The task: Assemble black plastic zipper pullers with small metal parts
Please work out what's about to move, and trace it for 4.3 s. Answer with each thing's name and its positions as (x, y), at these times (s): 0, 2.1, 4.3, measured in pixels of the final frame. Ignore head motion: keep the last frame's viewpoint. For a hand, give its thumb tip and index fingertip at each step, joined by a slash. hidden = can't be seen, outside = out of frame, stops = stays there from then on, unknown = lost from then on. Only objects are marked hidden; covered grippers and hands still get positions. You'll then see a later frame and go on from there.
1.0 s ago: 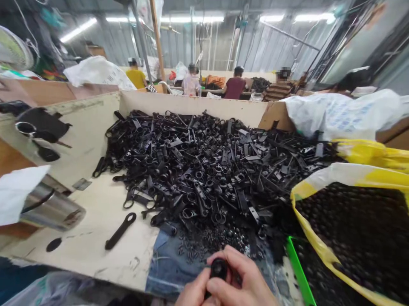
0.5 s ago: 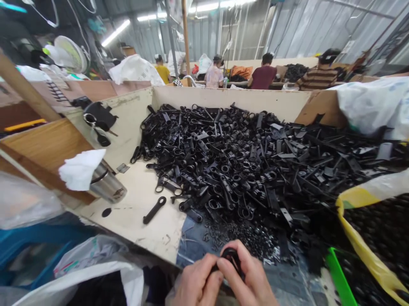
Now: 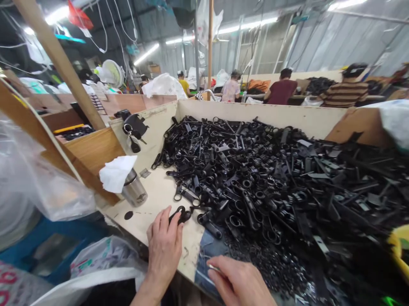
black plastic puller with ring end: (177, 216) (167, 216) (167, 216)
black plastic puller with ring end: hidden (255, 234) outside
left hand: (175, 223)/(178, 214) (242, 244)/(241, 239) outside
right hand: (213, 268)/(206, 269) (262, 246)/(258, 254) outside/(284, 295)

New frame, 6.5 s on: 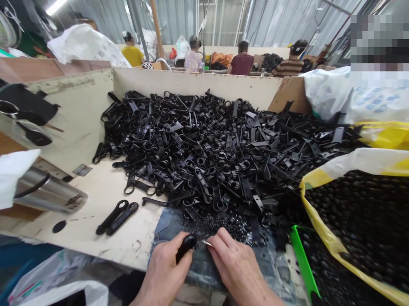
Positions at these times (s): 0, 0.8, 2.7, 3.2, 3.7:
black plastic puller with ring end: (185, 247) (199, 267) hidden hidden (211, 263)
thin metal pin tool: (208, 244) (231, 278) hidden hidden hidden
left hand: (187, 245)/(194, 248) (210, 270)/(203, 283) unknown
right hand: (213, 242)/(209, 247) (220, 273)/(216, 279) unknown

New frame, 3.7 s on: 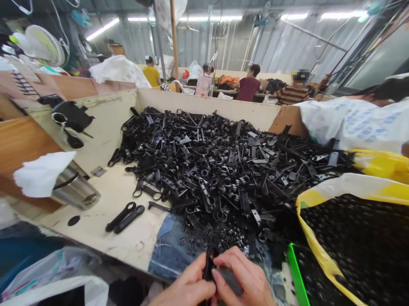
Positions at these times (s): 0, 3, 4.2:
black plastic puller with ring end: (208, 267) (207, 261) (194, 245)
left hand: (209, 285)/(219, 268) (209, 239)/(213, 241) (192, 236)/(196, 228)
right hand: (222, 267)/(216, 267) (232, 252)/(222, 250) (202, 262)/(197, 247)

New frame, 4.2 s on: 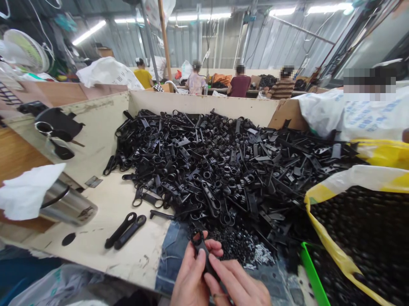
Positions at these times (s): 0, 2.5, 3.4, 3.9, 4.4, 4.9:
black plastic puller with ring end: (204, 257) (207, 254) (226, 288) (227, 297) (222, 304) (202, 295)
thin metal pin tool: hidden (232, 187) hidden hidden hidden (232, 270)
left hand: (201, 246)/(204, 236) (212, 257)/(217, 241) (226, 305)/(235, 294) outside outside/(227, 294) outside/(212, 298)
right hand: (215, 275)/(208, 258) (236, 190)/(234, 192) (239, 294)/(227, 275) unknown

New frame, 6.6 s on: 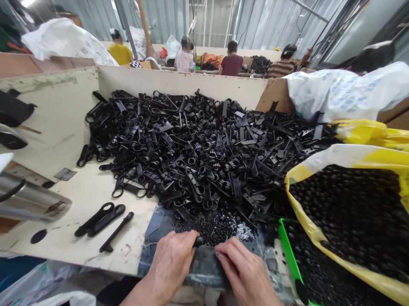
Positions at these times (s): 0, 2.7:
black plastic puller with ring end: (197, 242) (194, 266)
left hand: (189, 244)/(200, 243) (204, 279)/(211, 262)
right hand: (221, 253)/(215, 257) (214, 264)/(211, 262)

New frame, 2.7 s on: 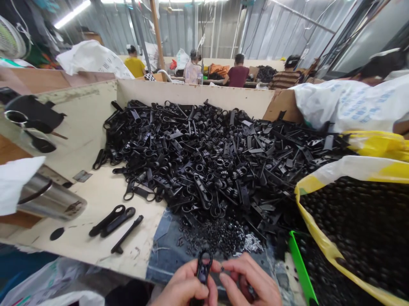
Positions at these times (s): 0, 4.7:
black plastic puller with ring end: (203, 274) (198, 246)
thin metal pin tool: (224, 270) (209, 266)
left hand: (213, 288)/(220, 271) (181, 267)/(196, 239)
right hand: (223, 274)/(220, 271) (214, 271)/(207, 273)

